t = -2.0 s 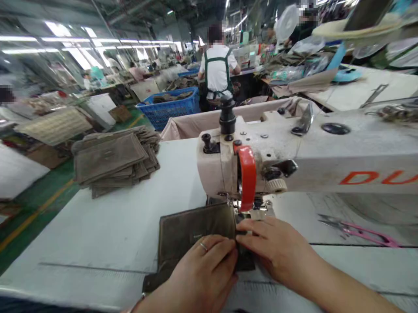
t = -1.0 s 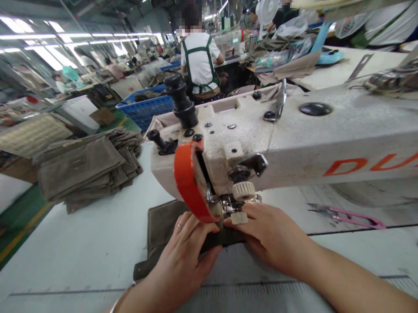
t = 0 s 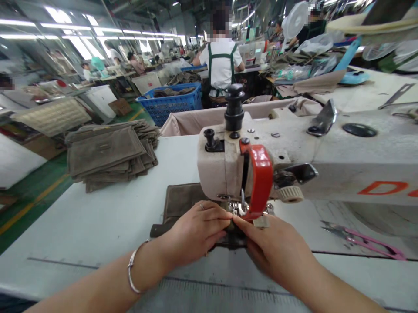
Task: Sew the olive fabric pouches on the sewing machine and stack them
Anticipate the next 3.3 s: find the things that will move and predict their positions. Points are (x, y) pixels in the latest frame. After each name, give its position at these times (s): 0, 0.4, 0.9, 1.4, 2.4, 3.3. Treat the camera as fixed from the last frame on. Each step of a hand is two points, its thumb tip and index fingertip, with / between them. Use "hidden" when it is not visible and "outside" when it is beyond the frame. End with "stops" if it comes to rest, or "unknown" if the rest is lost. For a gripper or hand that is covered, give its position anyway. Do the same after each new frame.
olive fabric pouch: (195, 214) (199, 202) (200, 199) (199, 201) (198, 200) (198, 196)
left hand: (226, 232)/(235, 225) (222, 220)/(230, 215) (223, 218)/(233, 219) (229, 223)/(235, 222) (228, 220)/(233, 221) (226, 209)/(232, 212)
right hand: (251, 236)/(235, 222) (255, 227)/(245, 221) (251, 223)/(251, 225) (244, 228)/(234, 224) (241, 226)/(236, 226) (244, 216)/(238, 211)

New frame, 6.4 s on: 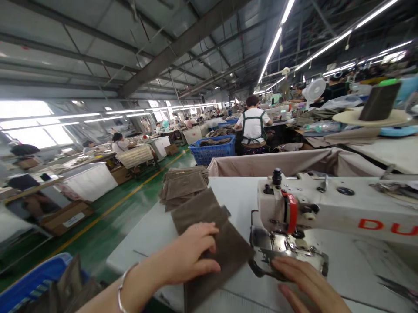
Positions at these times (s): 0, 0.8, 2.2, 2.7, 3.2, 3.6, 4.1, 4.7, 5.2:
olive fabric pouch: (210, 243) outside (235, 266) (246, 256) (245, 252) (246, 255) (246, 251) (245, 250) (245, 247)
left hand: (215, 257)/(215, 246) (256, 282)/(257, 273) (253, 247)/(251, 246) (271, 250)/(276, 249) (270, 252)/(279, 247) (270, 254)/(279, 248) (269, 253)/(277, 247) (271, 274)/(282, 262) (272, 276)/(286, 269)
right hand: (283, 292)/(273, 265) (285, 303)/outside (263, 276)/(259, 278) (289, 269)/(273, 260) (286, 270)/(273, 264) (287, 273)/(274, 267) (286, 272)/(273, 263) (301, 264)/(297, 263) (293, 296)/(284, 295)

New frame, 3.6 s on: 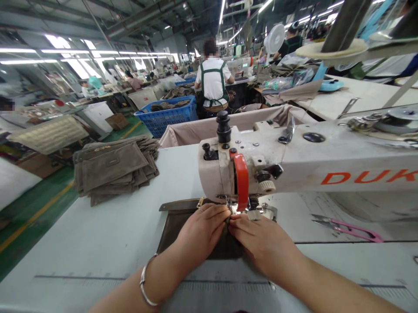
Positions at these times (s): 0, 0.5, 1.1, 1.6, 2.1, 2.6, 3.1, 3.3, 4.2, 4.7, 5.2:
olive fabric pouch: (199, 232) (199, 228) (197, 229) (197, 225) (198, 214) (200, 213) (198, 212) (199, 211) (198, 193) (189, 203) (202, 262)
left hand: (224, 223)/(233, 214) (224, 223)/(231, 214) (224, 246)/(235, 229) (225, 246)/(239, 234) (227, 234)/(236, 225) (227, 239)/(236, 236) (230, 236)/(236, 236) (229, 235)/(236, 237) (225, 211)/(231, 211) (219, 211)/(229, 210) (218, 224)/(234, 225)
right hand: (240, 236)/(228, 233) (239, 236)/(227, 231) (253, 225)/(249, 224) (244, 261)/(235, 262) (244, 253)/(230, 248) (250, 249)/(236, 244) (250, 248)/(235, 243) (251, 249)/(236, 244) (243, 233)/(233, 217) (243, 232)/(234, 219) (244, 239)/(229, 224)

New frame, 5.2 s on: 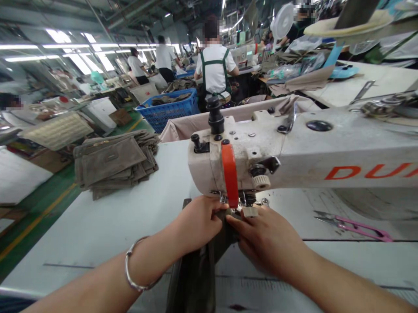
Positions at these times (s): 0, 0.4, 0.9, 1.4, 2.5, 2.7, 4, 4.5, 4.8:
olive fabric pouch: (199, 256) (209, 262) (212, 256) (222, 240) (209, 242) (208, 239) (206, 223) (205, 203) (202, 187)
left hand: (216, 219)/(232, 220) (225, 224)/(234, 224) (192, 214)/(182, 202) (184, 228)/(216, 235) (211, 277)/(241, 248) (217, 276)/(240, 254) (227, 258)/(237, 258) (225, 230)/(235, 229) (224, 210)/(231, 211)
right hand: (242, 235)/(228, 219) (244, 232)/(230, 219) (247, 233)/(232, 226) (242, 240)/(235, 237) (248, 292)/(239, 303) (254, 306)/(238, 301) (247, 272)/(232, 263) (242, 245)/(231, 239) (241, 228)/(231, 220)

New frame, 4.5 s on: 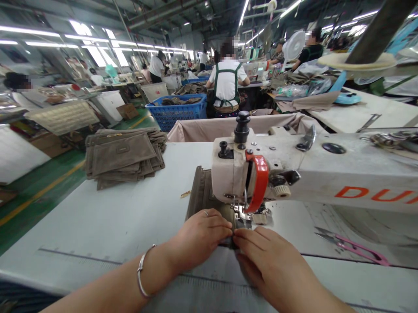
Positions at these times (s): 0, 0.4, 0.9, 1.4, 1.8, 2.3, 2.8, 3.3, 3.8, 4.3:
olive fabric pouch: (209, 206) (207, 190) (206, 184) (206, 185) (203, 245) (203, 241) (202, 236) (200, 215) (203, 195) (200, 205)
left hand: (228, 235)/(237, 235) (227, 215)/(233, 217) (226, 204)/(233, 206) (223, 205)/(231, 206) (241, 261)/(239, 231) (228, 272)/(239, 242) (232, 267)/(242, 247) (227, 237)/(237, 224) (219, 220)/(227, 216) (231, 226)/(233, 227)
right hand: (243, 252)/(232, 245) (243, 235)/(233, 225) (243, 231)/(232, 224) (247, 229)/(239, 230) (249, 234)/(237, 232) (252, 237)/(237, 237) (252, 240)/(234, 235) (250, 236)/(234, 224) (253, 221)/(250, 222) (243, 231)/(235, 228)

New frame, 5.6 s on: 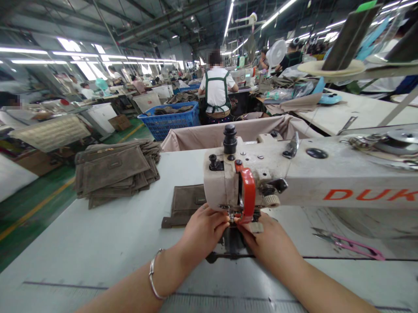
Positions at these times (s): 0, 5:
left hand: (227, 223)/(231, 223) outside/(202, 302)
right hand: (243, 225)/(236, 226) outside

